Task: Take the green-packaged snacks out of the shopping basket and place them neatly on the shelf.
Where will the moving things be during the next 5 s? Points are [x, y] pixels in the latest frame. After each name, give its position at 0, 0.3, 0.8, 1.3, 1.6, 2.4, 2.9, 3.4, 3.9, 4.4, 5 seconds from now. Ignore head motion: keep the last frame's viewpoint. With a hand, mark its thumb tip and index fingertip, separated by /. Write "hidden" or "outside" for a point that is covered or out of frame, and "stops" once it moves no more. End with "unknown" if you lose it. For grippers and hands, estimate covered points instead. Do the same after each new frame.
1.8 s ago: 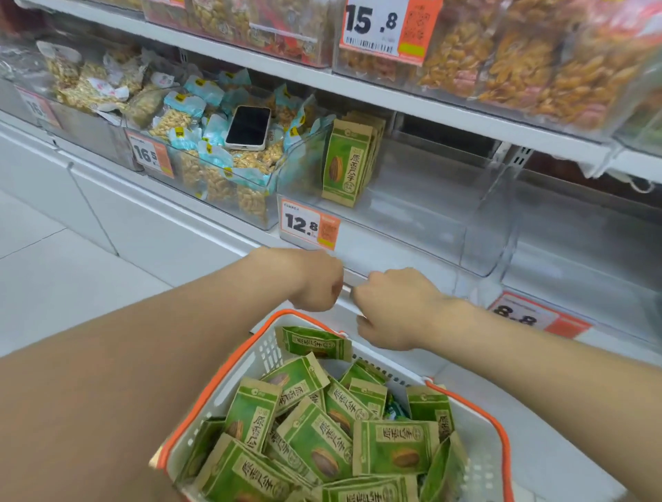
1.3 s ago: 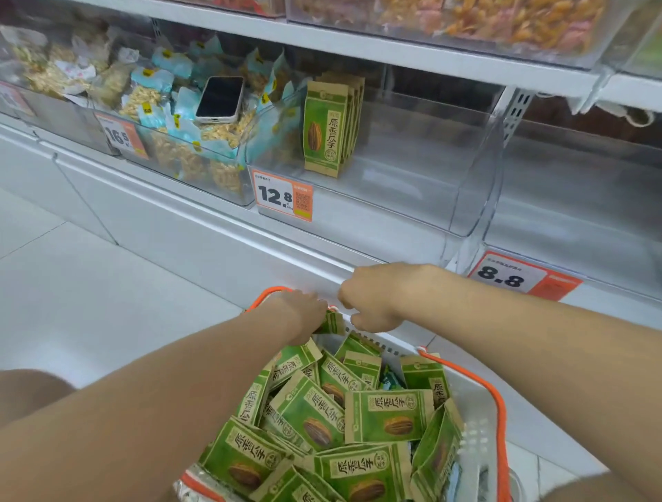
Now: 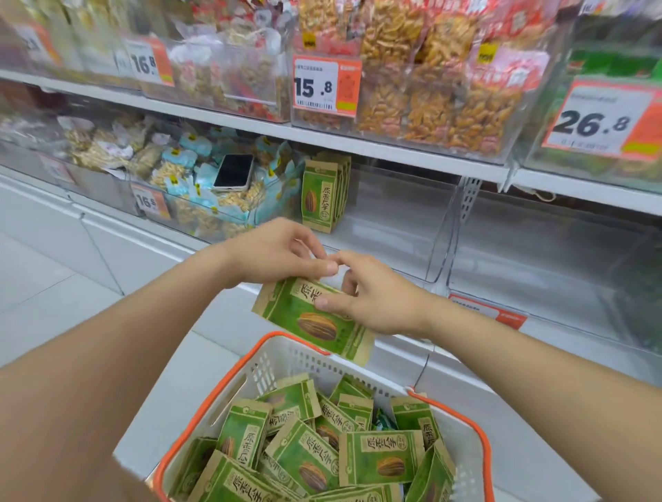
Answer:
green sunflower seed packet: [313, 319] [330, 263] [327, 238] [332, 191] [315, 199] stops
green sunflower seed packet: [303, 459] [303, 459] [303, 459] [303, 459] [303, 459] [303, 459] [303, 459] [303, 459] [301, 472] [333, 396] [331, 279]
left hand: [339, 269]/[325, 263] [324, 225]/[327, 242] [299, 190]/[306, 220] [285, 229]/[273, 241] [296, 231]/[283, 242] [301, 232]/[286, 241] [303, 292]/[303, 283] [285, 437]/[306, 422] [299, 444]/[309, 439] [331, 366]/[335, 349] [322, 248]/[323, 252]
right hand: [314, 299]/[321, 274] [348, 249]/[341, 251] [341, 211]/[335, 243] [337, 185]/[354, 184] [320, 199]/[331, 197] [319, 206]/[337, 203] [317, 305]/[318, 303] [364, 396]/[367, 398] [353, 396]/[357, 398] [348, 386]/[357, 372] [339, 285]/[331, 283]

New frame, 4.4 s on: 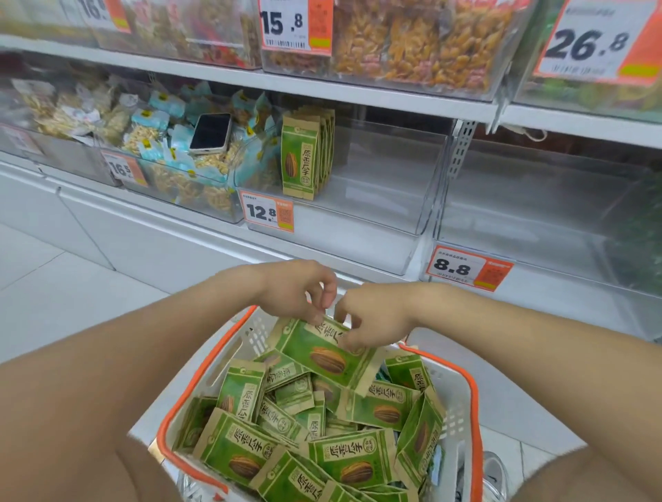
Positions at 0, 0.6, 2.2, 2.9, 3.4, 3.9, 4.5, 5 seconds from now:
green sunflower seed packet: [326, 352] [317, 238] [298, 164] [292, 153] stops
green sunflower seed packet: [293, 480] [293, 480] [293, 480] [293, 480] [293, 480] [288, 483] [334, 414] [317, 219]
left hand: [320, 322]/[323, 305] [303, 203]/[304, 208] [254, 184]/[255, 196] [284, 206]/[276, 210] [313, 389]/[301, 394] [308, 456]/[311, 436] [325, 369]/[329, 364] [308, 185]/[305, 183]
right hand: [337, 340]/[345, 327] [323, 241]/[315, 240] [301, 157]/[317, 152] [296, 176]/[309, 191] [352, 362]/[365, 361] [357, 379]/[366, 381] [343, 371]/[360, 365] [333, 203]/[332, 217]

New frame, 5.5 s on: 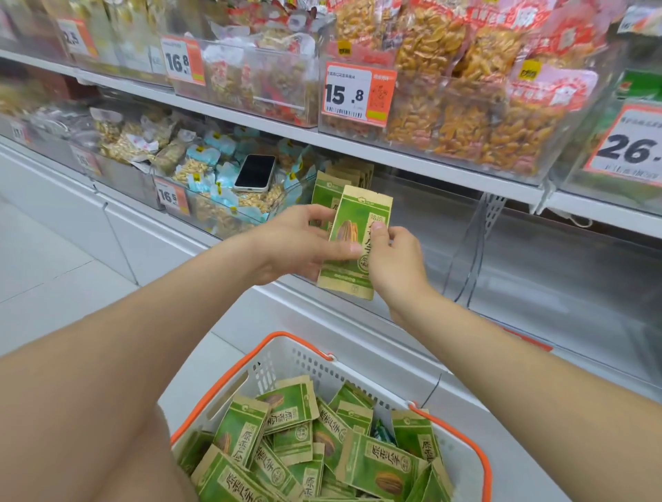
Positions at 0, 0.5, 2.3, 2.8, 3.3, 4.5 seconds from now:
green sunflower seed packet: [355, 241] [357, 205] [323, 209] stops
green sunflower seed packet: [230, 482] [230, 482] [230, 482] [230, 482] [252, 492] [350, 259]
left hand: [356, 256]/[347, 226] [323, 227]/[314, 212] [287, 359]/[288, 357] unknown
right hand: [376, 218]/[363, 238] [374, 197]/[375, 213] [324, 370]/[337, 374] unknown

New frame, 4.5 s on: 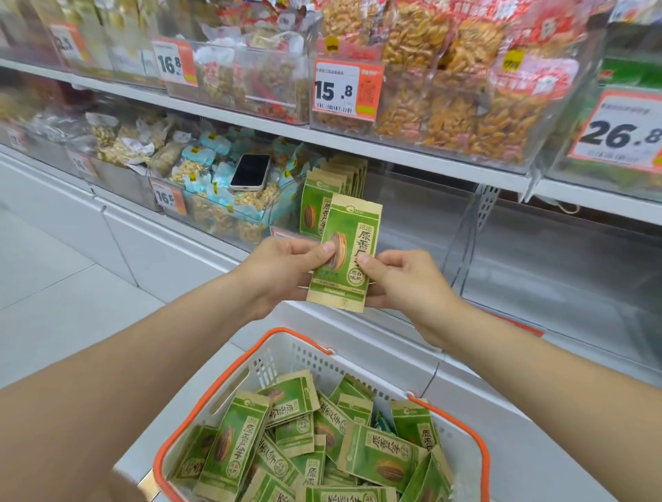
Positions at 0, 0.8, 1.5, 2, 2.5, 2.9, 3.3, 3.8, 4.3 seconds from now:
green sunflower seed packet: [344, 252] [350, 199] [312, 207] [311, 204] [313, 211] stops
green sunflower seed packet: [381, 456] [381, 456] [381, 456] [381, 456] [381, 456] [381, 456] [370, 462] [344, 337] [369, 261]
left hand: [332, 249]/[340, 263] [291, 243]/[295, 219] [298, 250]/[306, 233] [305, 251]/[310, 226] [338, 339]/[349, 332] [344, 416]/[334, 411] [339, 408]/[331, 402] [347, 281]/[340, 266] [357, 324]/[371, 273]
right hand: [362, 258]/[355, 271] [346, 203]/[363, 201] [317, 216]/[330, 217] [326, 211]/[335, 223] [370, 383]/[373, 385] [395, 438]/[388, 426] [388, 445]/[397, 446] [356, 308]/[348, 313] [391, 248]/[376, 254]

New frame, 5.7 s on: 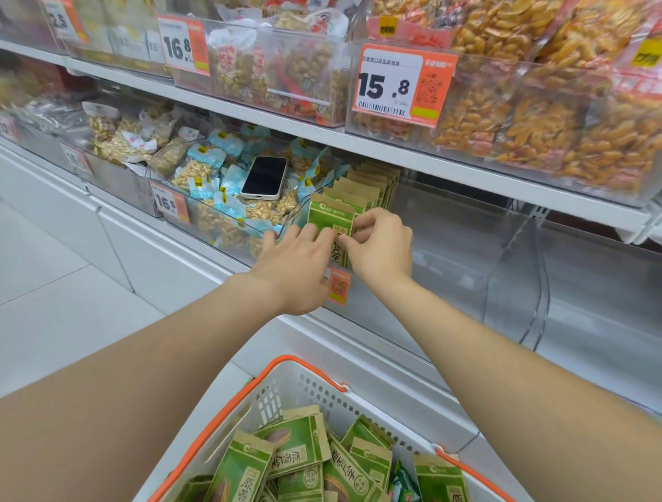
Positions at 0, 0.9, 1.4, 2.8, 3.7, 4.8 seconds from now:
green sunflower seed packet: outside outside outside [426, 318] [351, 241] [325, 228]
left hand: [323, 277]/[329, 245] [346, 363]/[359, 365] outside [410, 393]/[413, 363] [308, 276]/[300, 242] [331, 403]/[331, 397]
right hand: [341, 232]/[352, 227] [379, 432]/[398, 447] outside [438, 297]/[426, 326] [362, 248]/[363, 250] [369, 429]/[381, 435]

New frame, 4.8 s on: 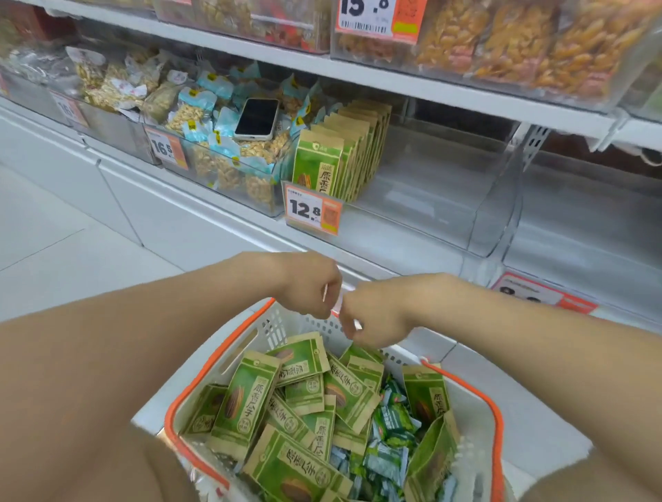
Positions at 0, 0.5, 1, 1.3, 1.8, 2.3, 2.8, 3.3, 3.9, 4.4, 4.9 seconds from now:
green sunflower seed packet: [431, 460] [429, 494] [407, 431] [380, 380] [420, 274] [419, 224] [407, 216] [376, 135] [312, 159] [305, 166] [305, 166]
right hand: [357, 332]/[368, 338] [440, 458]/[420, 449] [404, 420]/[402, 405] [374, 341]/[374, 339] [434, 228]/[415, 235] [452, 188]/[458, 180] [429, 161]/[405, 201] [396, 114]/[396, 111] [318, 173]/[331, 162] [339, 176]/[335, 165] [335, 378]/[344, 370]

